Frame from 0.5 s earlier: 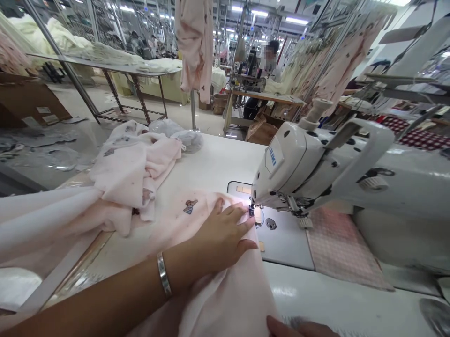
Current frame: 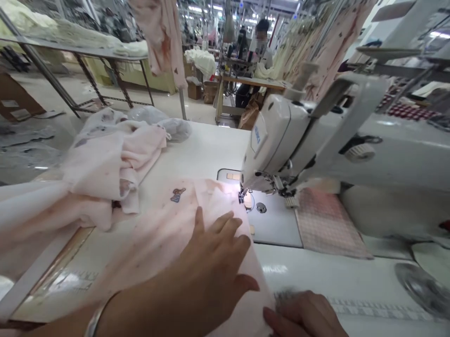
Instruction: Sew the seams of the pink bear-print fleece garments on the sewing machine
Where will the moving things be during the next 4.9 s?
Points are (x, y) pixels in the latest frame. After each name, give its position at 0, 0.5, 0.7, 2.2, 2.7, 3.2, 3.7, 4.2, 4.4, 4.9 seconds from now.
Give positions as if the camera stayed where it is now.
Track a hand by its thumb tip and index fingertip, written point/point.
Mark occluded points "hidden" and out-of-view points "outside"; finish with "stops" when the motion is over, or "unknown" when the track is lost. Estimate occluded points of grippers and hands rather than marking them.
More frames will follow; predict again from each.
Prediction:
pink bear-print fleece garment: (197, 253) (202, 255) (198, 241) hidden (204, 251) stops
red-handled thread snips: (446, 226) (446, 226) (446, 226) (446, 226) (446, 226) (446, 226) (446, 226) (446, 226) (446, 226) (389, 233)
left hand: (253, 270)/(249, 247) (244, 258)/(240, 216) (233, 221)/(234, 196) (248, 197)/(242, 194) (246, 197)/(234, 193) (233, 245)/(232, 250) (234, 193)/(235, 197) (241, 187)/(235, 190) (242, 193)/(237, 198) (247, 216)/(243, 225)

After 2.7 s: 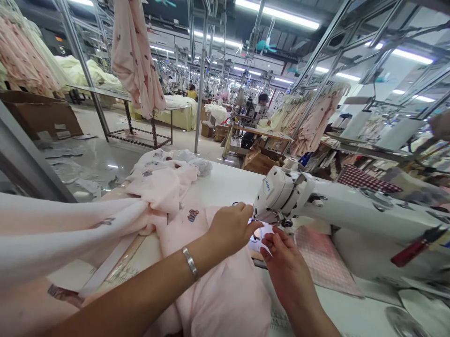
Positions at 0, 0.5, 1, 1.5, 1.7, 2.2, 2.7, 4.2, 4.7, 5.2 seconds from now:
red-handled thread snips: (416, 248) (416, 248) (416, 248) (416, 248) (416, 248) (370, 259) (337, 268) (388, 247) hidden hidden
left hand: (260, 223)/(250, 220) (246, 264)/(245, 268) (249, 220)/(250, 223) (253, 217)/(248, 219) (253, 222)/(249, 226) (258, 239)/(255, 247) (257, 232)/(255, 239) (245, 226)/(248, 233) stops
right hand: (275, 233)/(273, 229) (272, 234)/(268, 233) (260, 220)/(259, 226) (244, 240)/(241, 231) (254, 249)/(250, 247) unknown

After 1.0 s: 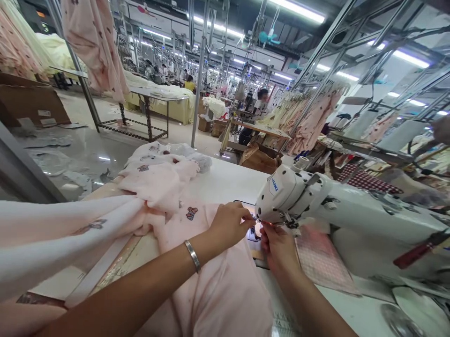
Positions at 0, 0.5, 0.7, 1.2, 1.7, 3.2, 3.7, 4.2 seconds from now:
red-handled thread snips: (420, 251) (420, 251) (420, 251) (373, 261) (339, 268) (397, 251) hidden hidden
left hand: (252, 220)/(252, 223) (254, 217)/(249, 219) (254, 222)/(250, 225) (261, 240)/(257, 248) (259, 232)/(257, 239) (246, 225)/(249, 232) stops
right hand: (262, 219)/(260, 226) (246, 241)/(242, 231) (257, 250)/(252, 248) unknown

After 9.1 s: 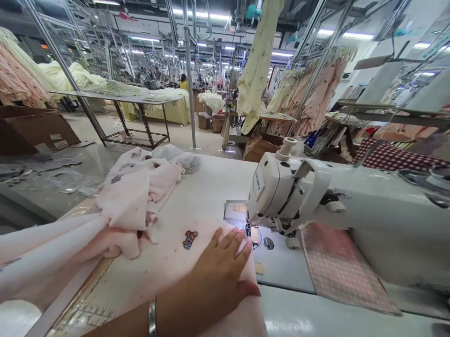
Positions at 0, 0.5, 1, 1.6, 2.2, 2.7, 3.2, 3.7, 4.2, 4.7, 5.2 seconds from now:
pink bear-print fleece garment: (193, 281) (207, 278) (197, 267) (188, 249) (195, 300) hidden hidden (162, 303) (182, 290) (182, 295) (188, 285)
left hand: (260, 290)/(252, 245) (254, 257)/(251, 244) (252, 319)/(257, 280) (238, 230)/(240, 216) (238, 240)/(235, 241) unknown

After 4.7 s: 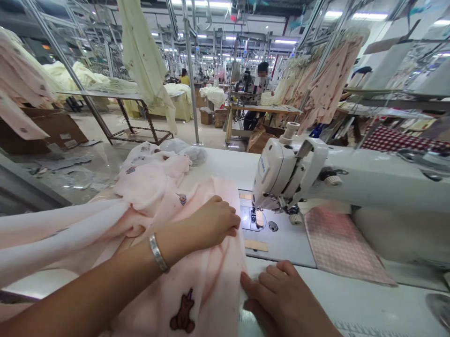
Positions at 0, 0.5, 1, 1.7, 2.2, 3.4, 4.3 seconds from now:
pink bear-print fleece garment: (197, 267) (201, 258) (199, 255) (213, 241) (213, 235) hidden (193, 247)
left hand: (236, 231)/(231, 233) (247, 237)/(244, 239) (242, 251)/(245, 249) (251, 234)/(251, 231) (248, 212)/(245, 215) unknown
right hand: (249, 292)/(244, 284) (254, 302)/(250, 321) (263, 298)/(253, 301) (269, 269)/(256, 269) (265, 239)/(256, 237) (139, 302)/(128, 261) (255, 261)/(245, 248)

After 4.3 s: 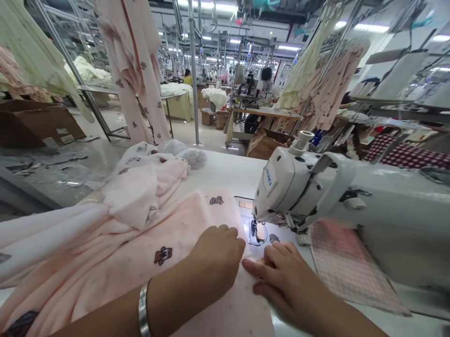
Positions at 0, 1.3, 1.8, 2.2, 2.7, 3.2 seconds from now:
pink bear-print fleece garment: (186, 262) (194, 258) (199, 239) (210, 255) (224, 277) (230, 274)
left hand: (231, 259)/(235, 261) (249, 290)/(258, 266) (250, 260)/(257, 243) unknown
right hand: (255, 282)/(244, 266) (270, 233)/(270, 236) (265, 227)/(267, 223) (270, 235)/(276, 236) (290, 237)/(286, 240) (267, 268)/(264, 238)

